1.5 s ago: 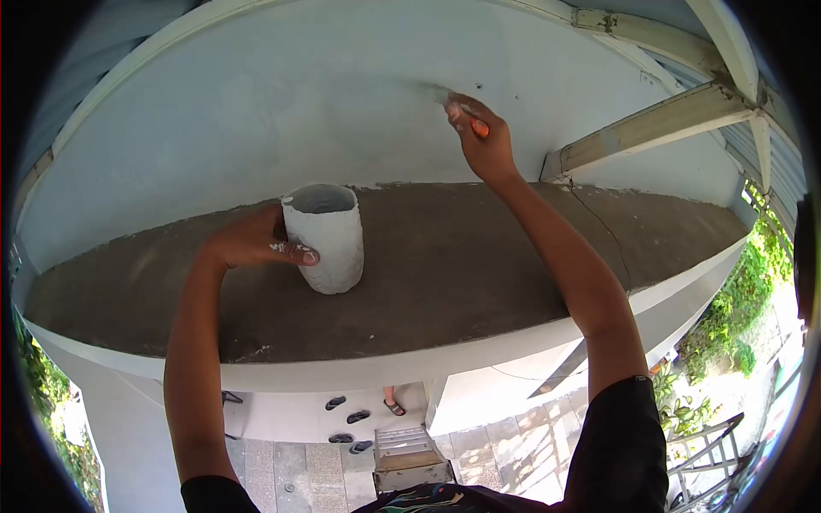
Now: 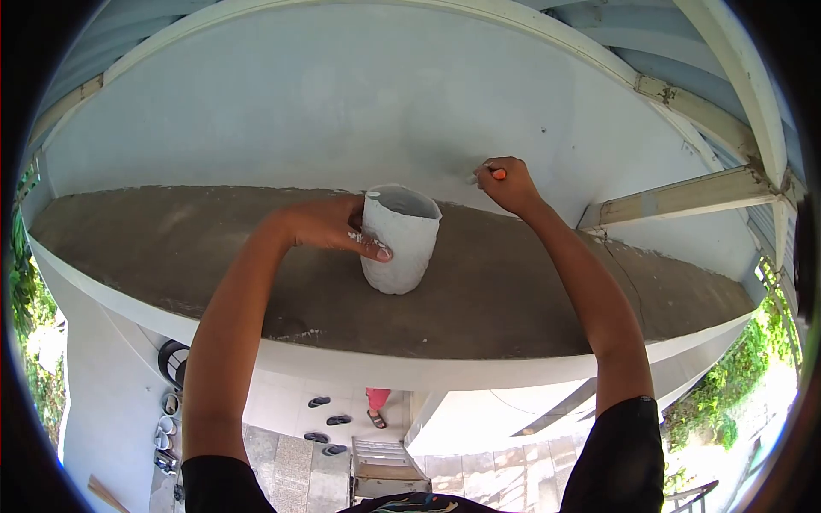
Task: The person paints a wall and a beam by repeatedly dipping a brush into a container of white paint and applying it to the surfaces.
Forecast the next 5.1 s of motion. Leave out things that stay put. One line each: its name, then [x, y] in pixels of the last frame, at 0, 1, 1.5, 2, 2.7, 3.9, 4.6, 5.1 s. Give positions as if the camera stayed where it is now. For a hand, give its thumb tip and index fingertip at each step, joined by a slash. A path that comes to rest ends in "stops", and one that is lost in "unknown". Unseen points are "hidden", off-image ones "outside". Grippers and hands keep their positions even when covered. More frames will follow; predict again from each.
paintbrush with orange-tipped handle: [484, 176] [503, 170] [513, 139] [430, 144] [482, 118] [598, 92] [606, 99] [594, 112]
right hand: [481, 168]/[489, 178] [497, 165]/[501, 174] [553, 89]/[533, 103] [422, 83]/[425, 115] [505, 66]/[489, 79] [608, 81]/[600, 86] [614, 83]/[608, 91] [608, 115]/[601, 110]

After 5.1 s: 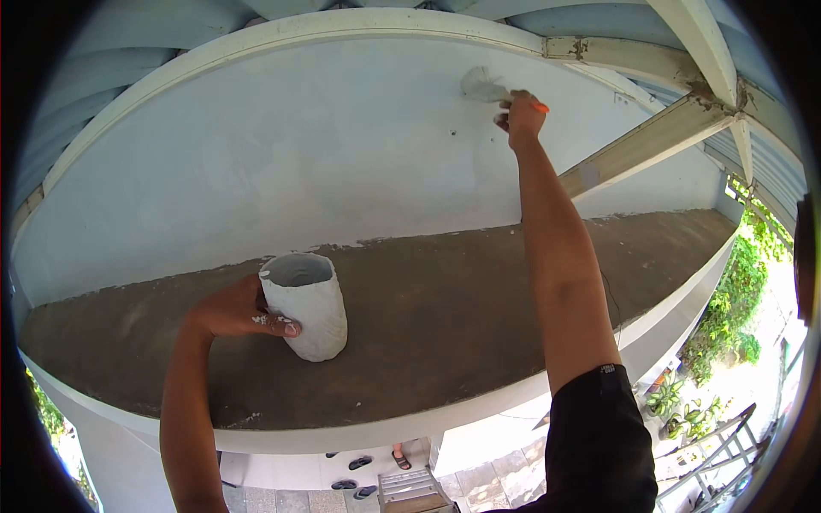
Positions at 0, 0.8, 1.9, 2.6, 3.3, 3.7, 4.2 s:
paintbrush with orange-tipped handle: [502, 95] [496, 104] [497, 113] [501, 184] [515, 184] [504, 127] [512, 180]
right hand: [518, 93]/[509, 91] [502, 92]/[499, 103] [510, 96]/[500, 101] [505, 156]/[505, 172] [519, 163]/[517, 177] [515, 123]/[506, 125] [512, 170]/[509, 178]

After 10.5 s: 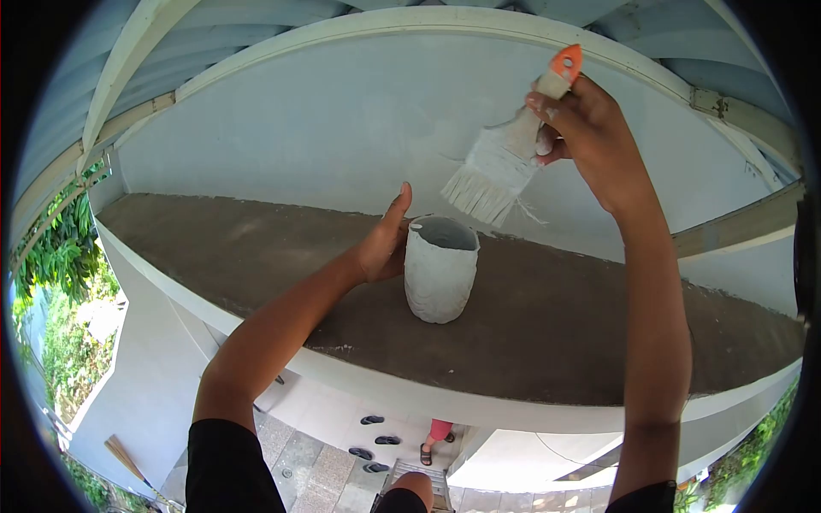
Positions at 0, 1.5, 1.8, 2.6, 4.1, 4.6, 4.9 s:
paintbrush with orange-tipped handle: [516, 144] [454, 203] [447, 213] [500, 156] [474, 179] [453, 181] [449, 187]
left hand: [407, 180]/[459, 224] [430, 212]/[461, 234] [428, 223]/[456, 237] [428, 225]/[455, 237] [431, 223]/[464, 241] [426, 217]/[461, 230] [422, 216]/[460, 232]
right hand: [534, 99]/[535, 102] [448, 187]/[459, 182] [443, 195]/[452, 187] [518, 114]/[520, 124] [478, 147]/[488, 144] [453, 178]/[462, 151] [448, 182]/[452, 154]

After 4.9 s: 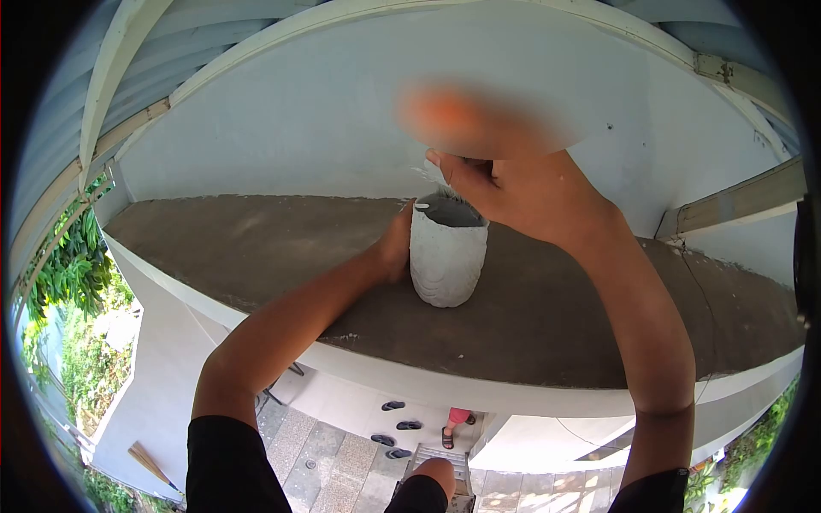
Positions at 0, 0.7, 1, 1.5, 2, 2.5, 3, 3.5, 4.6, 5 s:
paintbrush with orange-tipped handle: [444, 159] [492, 129] [529, 102] [693, 181] [692, 157] [686, 86] [688, 100] [682, 96] [668, 120] [673, 108]
left hand: [424, 194]/[465, 209] [423, 194]/[460, 208] [413, 192]/[450, 211] [397, 165]/[426, 191] [387, 166]/[411, 186] [387, 152]/[406, 174] [385, 143]/[404, 164] [369, 141]/[389, 160] stops
right hand: [443, 154]/[444, 124] [492, 83]/[496, 57] [549, 68]/[558, 61] [704, 157]/[695, 157] [707, 159]/[698, 157] [692, 80]/[692, 85] [690, 87]/[694, 93] [680, 83]/[688, 95] [670, 98]/[676, 107] [680, 102]/[678, 107]

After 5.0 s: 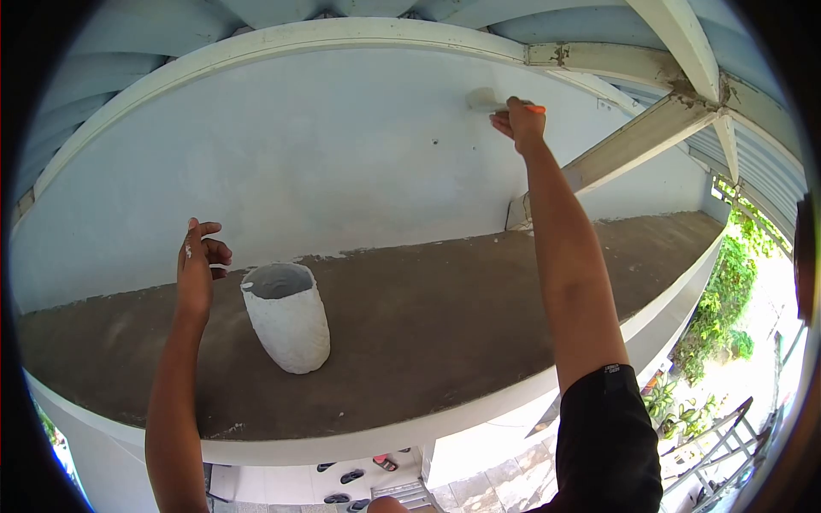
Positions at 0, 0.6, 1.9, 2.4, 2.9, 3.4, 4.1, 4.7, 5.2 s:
paintbrush with orange-tipped handle: [502, 105] [502, 168] [503, 122] [505, 147] [491, 188] [510, 151] [506, 167] [513, 177] [513, 168]
left hand: [193, 217]/[219, 230] [193, 219]/[218, 231] [198, 223]/[210, 233] [202, 226]/[209, 229] stops
right hand: [508, 97]/[506, 103] [498, 144]/[506, 154] [511, 108]/[508, 117] [512, 137]/[508, 147] [491, 168]/[491, 180] [522, 144]/[516, 150] [515, 154]/[508, 161] [519, 168]/[514, 175] [514, 160]/[511, 165]

